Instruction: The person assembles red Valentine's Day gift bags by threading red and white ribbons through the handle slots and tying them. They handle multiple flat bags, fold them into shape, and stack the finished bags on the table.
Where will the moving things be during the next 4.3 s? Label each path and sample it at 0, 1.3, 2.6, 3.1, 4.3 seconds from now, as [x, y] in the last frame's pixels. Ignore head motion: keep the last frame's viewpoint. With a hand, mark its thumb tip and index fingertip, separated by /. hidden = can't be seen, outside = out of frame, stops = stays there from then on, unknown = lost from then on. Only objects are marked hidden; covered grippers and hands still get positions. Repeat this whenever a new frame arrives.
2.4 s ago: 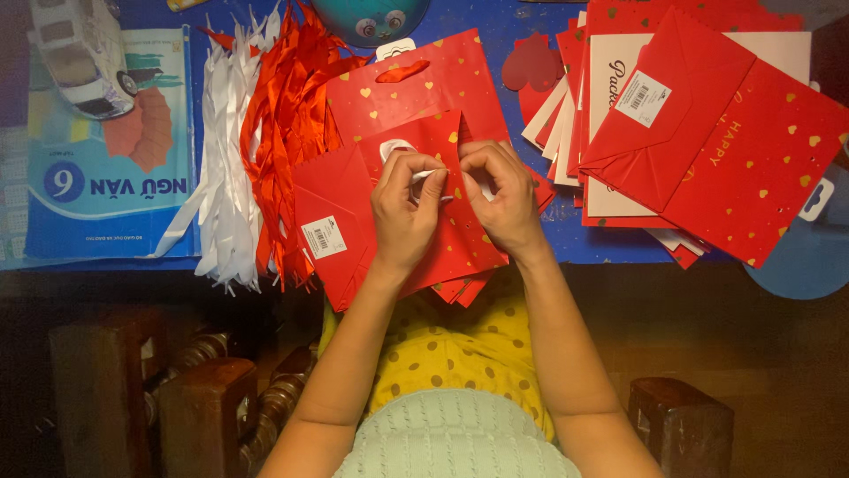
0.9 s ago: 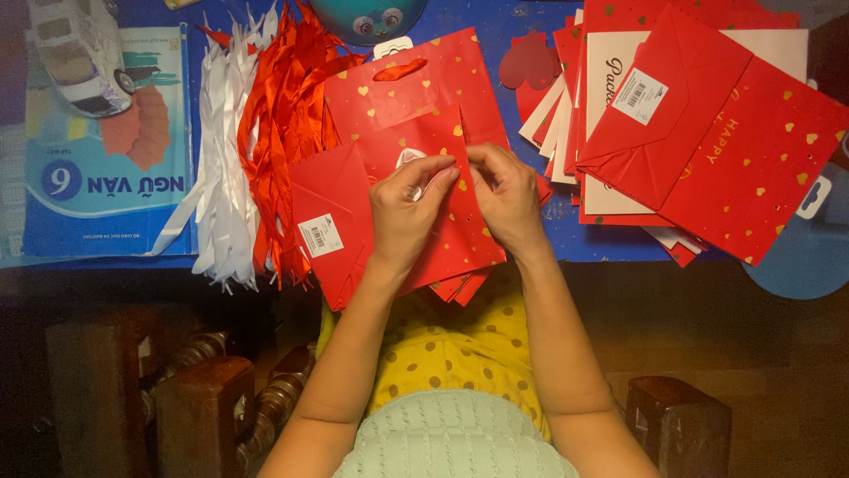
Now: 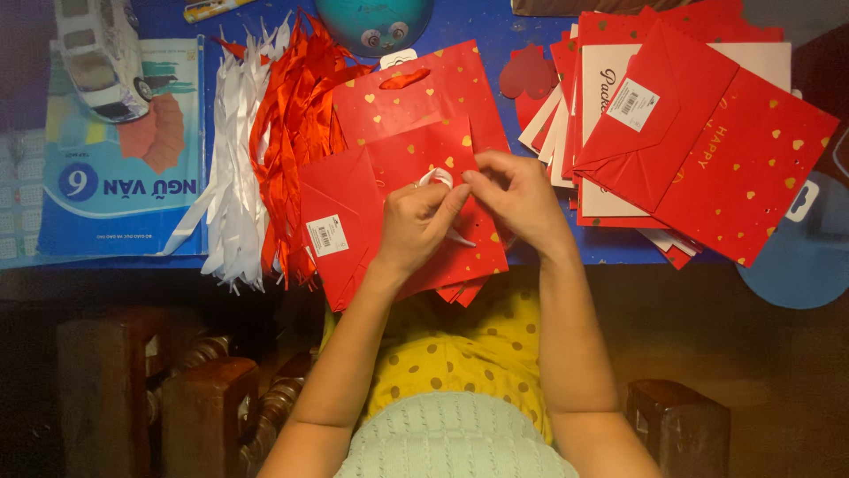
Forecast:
red Valentine's Day gift bag: [398, 216] [392, 154] [392, 154] [392, 154] [379, 163]
white ribbon handle: [439, 186] [465, 188] [255, 156] hidden hidden
left hand: [465, 187]/[449, 212] [451, 207]/[457, 143] [249, 38]/[250, 8] [457, 147]/[449, 137] [473, 187]/[458, 184]
right hand: [469, 178]/[470, 178] [469, 223]/[485, 181] [280, 313]/[256, 274] [468, 191]/[461, 176] [469, 186]/[467, 158]

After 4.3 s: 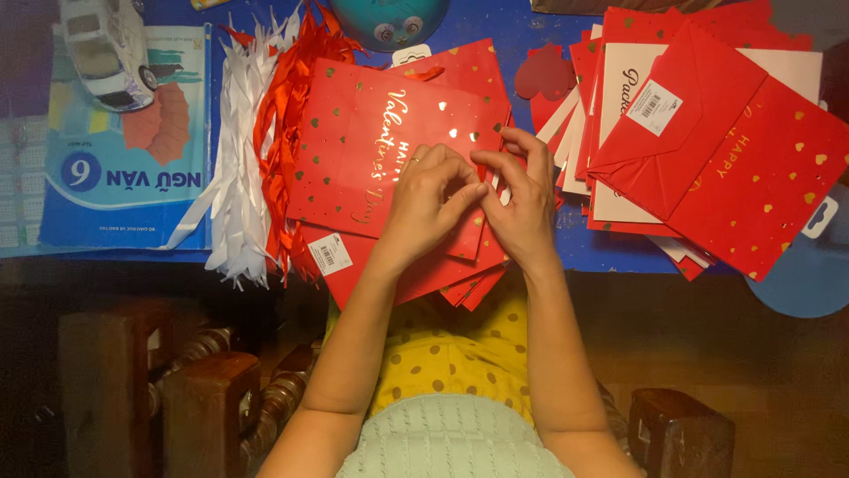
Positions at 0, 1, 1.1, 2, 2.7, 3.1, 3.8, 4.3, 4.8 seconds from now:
red Valentine's Day gift bag: [387, 162] [392, 183] [393, 183] [393, 184] [407, 182] stops
red ribbon handle: [478, 170] [456, 177] [457, 175] [455, 156] [458, 154] [457, 150] stops
left hand: [482, 188]/[467, 184] [468, 203]/[479, 174] [485, 198]/[486, 161] [480, 167]/[466, 167] [488, 172]/[481, 171] stops
right hand: [478, 186]/[477, 158] [481, 182]/[476, 150] [483, 184]/[483, 159] [496, 167]/[501, 152] [495, 181]/[506, 157] [481, 186]/[499, 169] [489, 186]/[507, 180] [495, 185]/[506, 178] [503, 181]/[502, 173]

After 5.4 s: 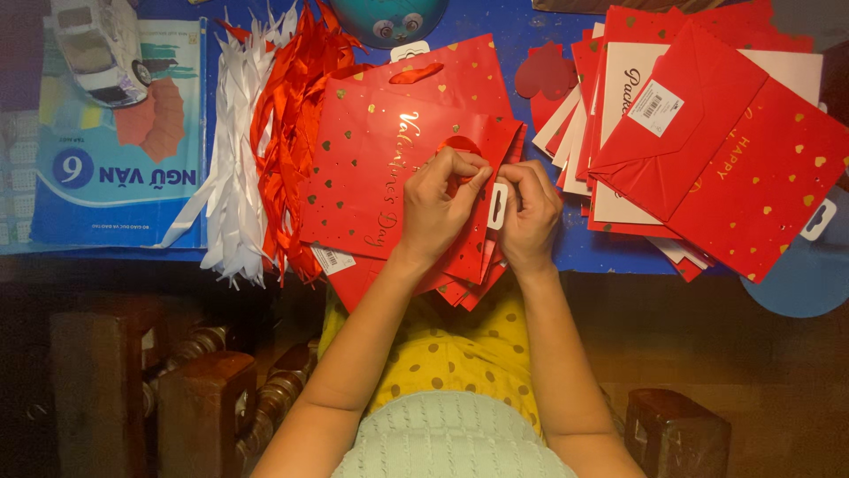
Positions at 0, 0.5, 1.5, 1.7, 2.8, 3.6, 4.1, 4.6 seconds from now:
red Valentine's Day gift bag: [407, 182] [407, 182] [409, 184] [416, 190] [756, 145] [734, 141] stops
red ribbon handle: [460, 146] [460, 146] [438, 158] [444, 153] [611, 165] [514, 142] [352, 196] [285, 140]
left hand: [484, 168]/[473, 171] [481, 165]/[469, 168] [462, 153]/[451, 137] [447, 162]/[442, 117] [622, 214]/[665, 161] [531, 185]/[549, 123] [306, 118]/[295, 61] [266, 76]/[278, 33]
right hand: [502, 176]/[501, 175] [509, 184]/[505, 173] [488, 198]/[496, 180] [501, 203]/[504, 195] [777, 228]/outside [513, 207]/[552, 167] [403, 248]/[401, 231] [322, 287]/[313, 270]

